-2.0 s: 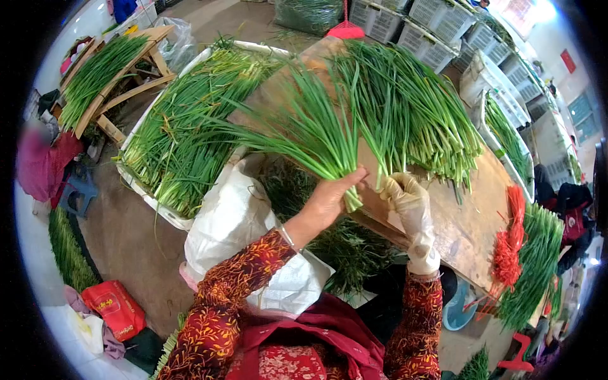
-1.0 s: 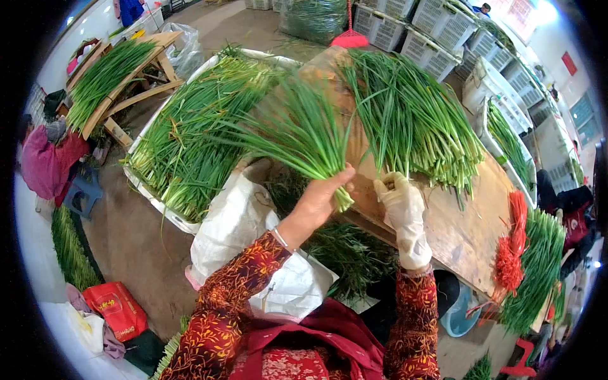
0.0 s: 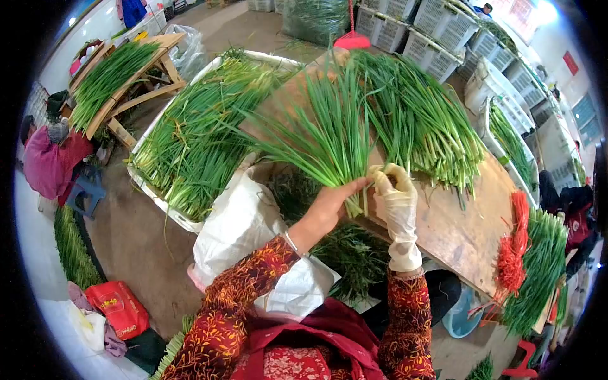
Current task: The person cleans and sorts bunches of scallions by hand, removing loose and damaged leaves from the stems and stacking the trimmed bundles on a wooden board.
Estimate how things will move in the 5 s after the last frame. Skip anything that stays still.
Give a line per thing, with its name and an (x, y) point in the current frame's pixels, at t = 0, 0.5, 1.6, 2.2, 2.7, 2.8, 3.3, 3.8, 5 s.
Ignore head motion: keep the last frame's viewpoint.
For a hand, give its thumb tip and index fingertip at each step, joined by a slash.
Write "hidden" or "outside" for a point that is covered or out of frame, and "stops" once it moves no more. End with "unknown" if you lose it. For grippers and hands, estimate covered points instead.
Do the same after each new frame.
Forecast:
large bunch of scallions: (328, 147) (285, 126) (321, 141) (329, 138) (332, 141) (331, 140) (308, 127) (326, 141) (313, 136)
left hand: (362, 181)/(367, 176) (330, 138)/(337, 133) (354, 171)/(366, 172) (363, 171)/(369, 165) (368, 177)/(371, 171) (365, 177)/(369, 171) (345, 155)/(351, 151) (361, 175)/(364, 171) (357, 172)/(361, 162)
right hand: (377, 173)/(377, 171) (386, 226)/(390, 223) (380, 183)/(376, 183) (406, 172)/(414, 176) (378, 193)/(379, 196) (379, 192)/(377, 199) (394, 182)/(398, 177) (368, 196)/(375, 195) (402, 171)/(409, 176)

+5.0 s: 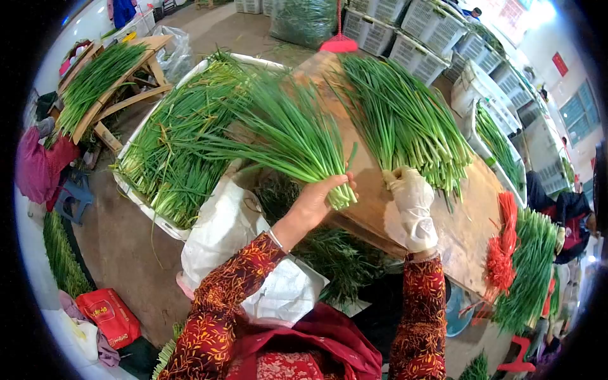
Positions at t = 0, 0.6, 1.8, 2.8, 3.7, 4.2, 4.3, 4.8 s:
large bunch of scallions: (299, 142) (315, 146) (296, 141) (299, 152) (291, 141) (309, 142) (290, 135) (294, 137)
left hand: (344, 178)/(348, 168) (354, 183)/(358, 178) (338, 178)/(343, 178) (344, 180)/(352, 175) (338, 172)/(341, 170) (352, 174)/(359, 177) (331, 155)/(339, 160) (341, 168)/(346, 167)
right hand: (389, 176)/(396, 181) (363, 199)/(368, 195) (343, 271)/(344, 264) (383, 204)/(380, 200) (390, 175)/(395, 176) (365, 203)/(366, 196) (367, 207)/(370, 206) (387, 172)/(379, 176)

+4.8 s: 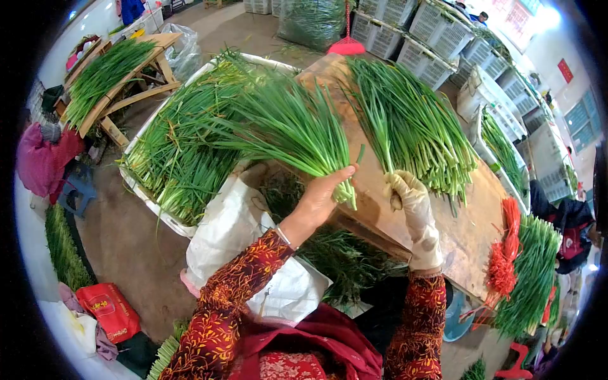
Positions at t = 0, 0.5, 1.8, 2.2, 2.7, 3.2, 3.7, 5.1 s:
large bunch of scallions: (304, 138) (313, 144) (302, 135) (307, 137) (299, 137) (302, 133) (315, 142) (317, 154)
left hand: (349, 169)/(354, 169) (354, 179)/(358, 175) (345, 169)/(347, 167) (351, 175)/(352, 169) (343, 170)/(345, 168) (346, 166)/(350, 168) (354, 182)/(356, 175) (357, 197)/(359, 187)
right hand: (394, 174)/(386, 178) (368, 200)/(366, 204) (394, 173)/(395, 173) (365, 202)/(366, 203) (389, 177)/(394, 180) (388, 169)/(398, 169) (374, 200)/(370, 201) (380, 187)/(376, 184)

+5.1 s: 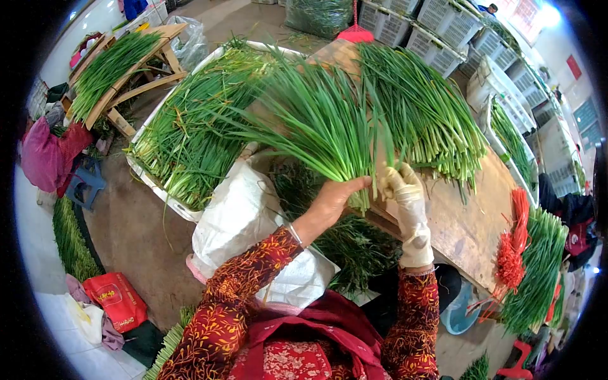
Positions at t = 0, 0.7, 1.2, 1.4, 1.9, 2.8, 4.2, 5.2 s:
large bunch of scallions: (325, 135) (324, 136) (315, 130) (313, 127) (323, 142) (312, 142) (313, 135) (328, 154)
left hand: (366, 179)/(368, 169) (365, 181)/(368, 172) (362, 165)/(366, 163) (354, 162)/(357, 157) (362, 189)/(364, 180) (348, 189)/(352, 181) (348, 173)/(354, 168) (369, 206)/(370, 195)
right hand: (389, 168)/(385, 166) (397, 174)/(390, 173) (425, 215)/(421, 218) (430, 199)/(423, 202) (391, 180)/(386, 182) (355, 201)/(361, 178) (361, 273)/(360, 265) (382, 246)/(388, 234)

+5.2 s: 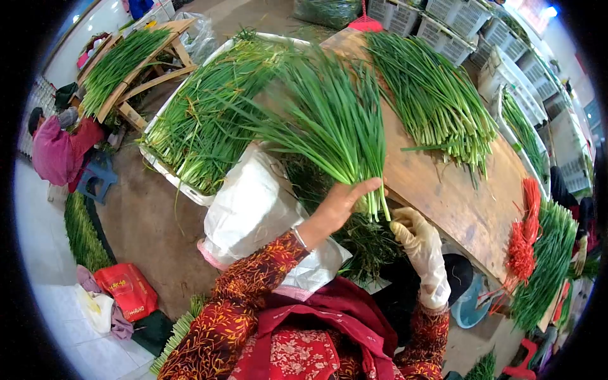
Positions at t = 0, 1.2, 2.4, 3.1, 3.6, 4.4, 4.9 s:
large bunch of scallions: (337, 133) (345, 147) (356, 155) (498, 179) (503, 204) (503, 203) (501, 214)
left hand: (378, 184)/(380, 175) (381, 200)/(392, 196) (397, 218)/(404, 212) (472, 283)/(484, 272) (489, 269)/(489, 272) (481, 273)/(482, 275) (482, 265)/(482, 279)
right hand: (393, 225)/(398, 215) (380, 220)/(384, 210) (398, 229)/(402, 226) (479, 255)/(533, 224) (492, 231)/(511, 218) (494, 221)/(514, 213) (530, 295)/(521, 284)

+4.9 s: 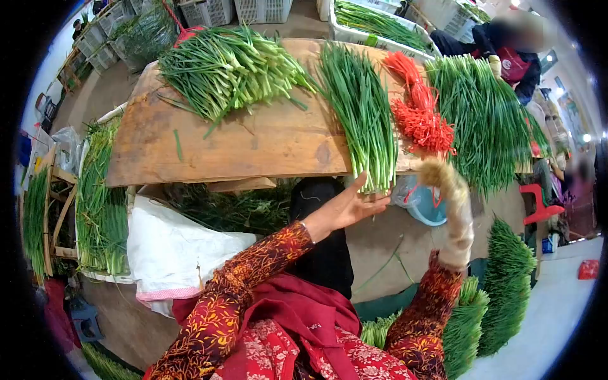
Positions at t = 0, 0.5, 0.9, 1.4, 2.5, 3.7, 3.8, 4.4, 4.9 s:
small bunch of scallions: hidden hidden hidden hidden (163, 144) (163, 154) (164, 154) (156, 154) (126, 179)
single scallion stalk: hidden hidden hidden hidden hidden hidden hidden (129, 123) (150, 126)
left hand: (363, 173)/(383, 185) (240, 245)/(263, 234) (186, 233)/(198, 220) (164, 195)/(171, 186) (171, 165)/(183, 160) (180, 183)/(184, 178) (181, 183)/(184, 176) (168, 178)/(184, 176) (144, 169)/(154, 166)
right hand: (444, 168)/(425, 163) (334, 200)/(331, 202) (195, 172)/(196, 160) (196, 131)/(203, 124) (183, 180)/(187, 178) (203, 199)/(212, 192) (191, 177)/(197, 165) (182, 208)/(170, 205) (179, 148)/(187, 139)

